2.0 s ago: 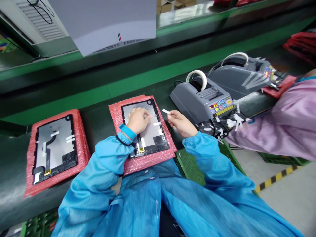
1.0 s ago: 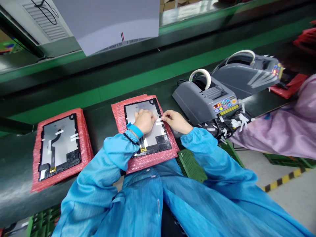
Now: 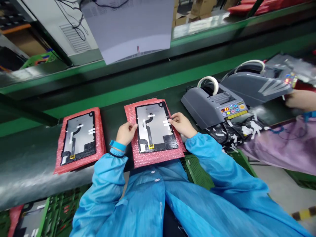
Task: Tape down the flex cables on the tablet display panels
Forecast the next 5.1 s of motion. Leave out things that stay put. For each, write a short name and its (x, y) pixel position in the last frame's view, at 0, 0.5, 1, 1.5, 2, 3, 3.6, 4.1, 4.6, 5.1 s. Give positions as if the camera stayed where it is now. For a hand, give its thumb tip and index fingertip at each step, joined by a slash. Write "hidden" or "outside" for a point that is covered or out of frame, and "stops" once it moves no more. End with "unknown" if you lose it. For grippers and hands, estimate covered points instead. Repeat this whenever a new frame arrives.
tablet display panel on red bubble wrap: (155, 127) (152, 127) (148, 130) (102, 130) (85, 134) (77, 134) stops
white tape strip: (166, 121) (164, 118) (160, 121) (120, 117) (99, 126) (91, 127) stops
white tape strip: hidden hidden hidden hidden hidden (202, 119) (153, 115) stops
left hand: (134, 125)/(133, 130) (132, 127)/(132, 128) (130, 128)/(131, 131) (76, 134)/(79, 135) (61, 142)/(63, 141) (148, 120)/(152, 118) (152, 127)/(154, 120) (151, 127)/(154, 120) (150, 124)/(153, 116) (129, 112)/(134, 108)
right hand: (167, 120)/(170, 120) (165, 125)/(163, 120) (168, 117)/(165, 119) (109, 117)/(112, 114) (102, 130)/(102, 126) (204, 119)/(204, 122) (156, 113)/(156, 115) (151, 114)/(156, 114) unknown

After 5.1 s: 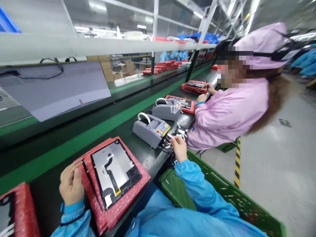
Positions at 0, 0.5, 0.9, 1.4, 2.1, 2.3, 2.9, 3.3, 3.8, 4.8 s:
white tape strip: (169, 136) (172, 132) (174, 131) (126, 140) (129, 141) (131, 145) (131, 146) (132, 147) (127, 154) (128, 157)
white tape strip: hidden hidden (166, 138) (121, 158) (125, 156) (128, 159) stops
left hand: (79, 170)/(85, 163) (85, 168)/(89, 164) (92, 166)/(93, 162) (120, 156)/(118, 158) (124, 156)/(122, 161) (125, 159)/(124, 163) (127, 159)/(125, 165) (126, 161)/(123, 164) (123, 153)/(122, 157) (124, 157)/(123, 162)
right hand: (170, 136)/(171, 139) (166, 135)/(173, 135) (166, 138)/(173, 134) (123, 156)/(129, 144) (126, 155)/(132, 145) (128, 157)/(133, 147) (130, 157)/(133, 148) (128, 159)/(134, 149) (127, 152)/(130, 155) (127, 157)/(130, 157)

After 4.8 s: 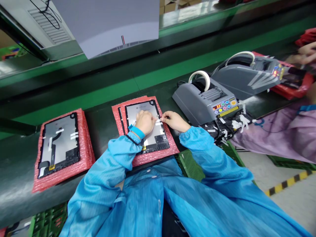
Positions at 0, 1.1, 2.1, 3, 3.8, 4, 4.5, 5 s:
tablet display panel on red bubble wrap: (147, 127) (150, 126) (65, 145) (59, 146) stops
white tape strip: hidden (145, 115) (61, 134) (58, 133) stops
white tape strip: (159, 120) (161, 117) (78, 134) (73, 135) stops
white tape strip: (159, 124) (161, 121) (82, 136) (74, 138) stops
white tape strip: hidden hidden hidden (188, 129) (150, 114) (138, 115) stops
left hand: (156, 119)/(153, 123) (129, 131)/(127, 132) (37, 154)/(39, 154) (123, 134)/(125, 131) (135, 125)/(138, 119) (135, 126)/(138, 120) stops
right hand: (159, 120)/(162, 121) (158, 117)/(159, 118) (69, 135)/(75, 134) (192, 131)/(193, 135) (151, 113)/(154, 117) (140, 112)/(141, 116) (138, 114)/(139, 115) (145, 110)/(154, 113)

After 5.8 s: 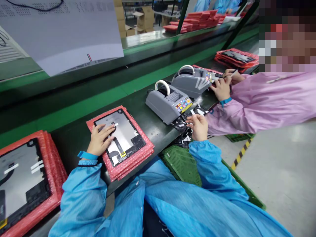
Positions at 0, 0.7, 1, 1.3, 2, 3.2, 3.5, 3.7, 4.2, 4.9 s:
white tape strip: (193, 113) (192, 112) (147, 118) (142, 115) (136, 116) (133, 125) stops
white tape strip: hidden (179, 119) (142, 132) (135, 127) (134, 128) (130, 128) stops
left hand: (113, 136)/(116, 129) (130, 129)/(130, 127) (144, 130)/(141, 133) (134, 127)/(132, 132) (131, 127)/(129, 132) (128, 124)/(128, 128) (127, 124)/(128, 128) (127, 124)/(128, 128) (128, 124)/(127, 128) (101, 136)/(100, 140)
right hand: (192, 113)/(193, 117) (179, 119)/(191, 115) (143, 131)/(149, 121) (138, 126)/(145, 118) (135, 127)/(136, 118) (132, 122)/(135, 126) (132, 123)/(135, 124) (133, 124)/(134, 125) (133, 125)/(135, 126) (134, 123)/(138, 126)

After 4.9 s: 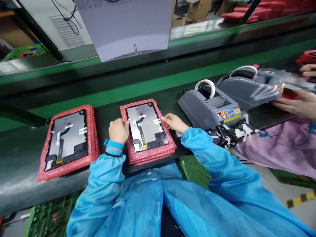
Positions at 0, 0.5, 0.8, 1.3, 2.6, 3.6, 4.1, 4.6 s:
tablet display panel on red bubble wrap: (147, 126) (146, 127) (110, 128) (69, 139) (67, 137) stops
white tape strip: (143, 116) (142, 117) (102, 117) (66, 128) (69, 125) stops
white tape strip: (157, 120) (156, 119) (127, 117) (85, 130) (82, 129) stops
white tape strip: (157, 123) (156, 123) (125, 122) (83, 133) stops
white tape strip: hidden hidden hidden hidden (152, 117) (144, 118) stops
left hand: (129, 122)/(128, 124) (127, 128)/(128, 131) (87, 132)/(89, 134) (47, 147)/(49, 141) (143, 127)/(145, 122) (144, 129)/(146, 123) (142, 126)/(144, 119) (140, 125)/(143, 118)
right hand: (161, 118)/(165, 121) (154, 118)/(156, 119) (121, 117)/(124, 119) (93, 134)/(92, 133) (155, 116)/(155, 119) (144, 117)/(151, 115) (230, 127)/(225, 134) (241, 124)/(239, 129)

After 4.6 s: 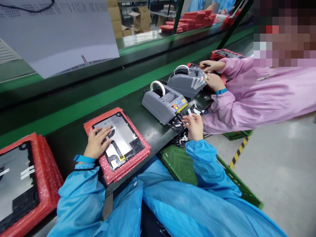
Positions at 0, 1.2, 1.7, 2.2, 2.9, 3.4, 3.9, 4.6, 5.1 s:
white tape strip: (190, 112) (136, 117) (133, 116) (134, 119) (134, 121) (135, 119) (130, 127) stops
left hand: (110, 138)/(113, 130) (130, 131)/(128, 135) (127, 130)/(126, 134) (129, 130)/(128, 134) (130, 131)/(129, 135) (129, 132)/(126, 133) (126, 127)/(126, 131) (125, 128)/(126, 132) (126, 130)/(126, 132)
right hand: (189, 112)/(190, 116) (133, 129)/(140, 119) (131, 127)/(138, 117) (131, 129)/(137, 120) (133, 131)/(136, 121) (131, 132)/(138, 120) (126, 125)/(134, 128) (131, 126)/(132, 127) (132, 128)/(133, 129)

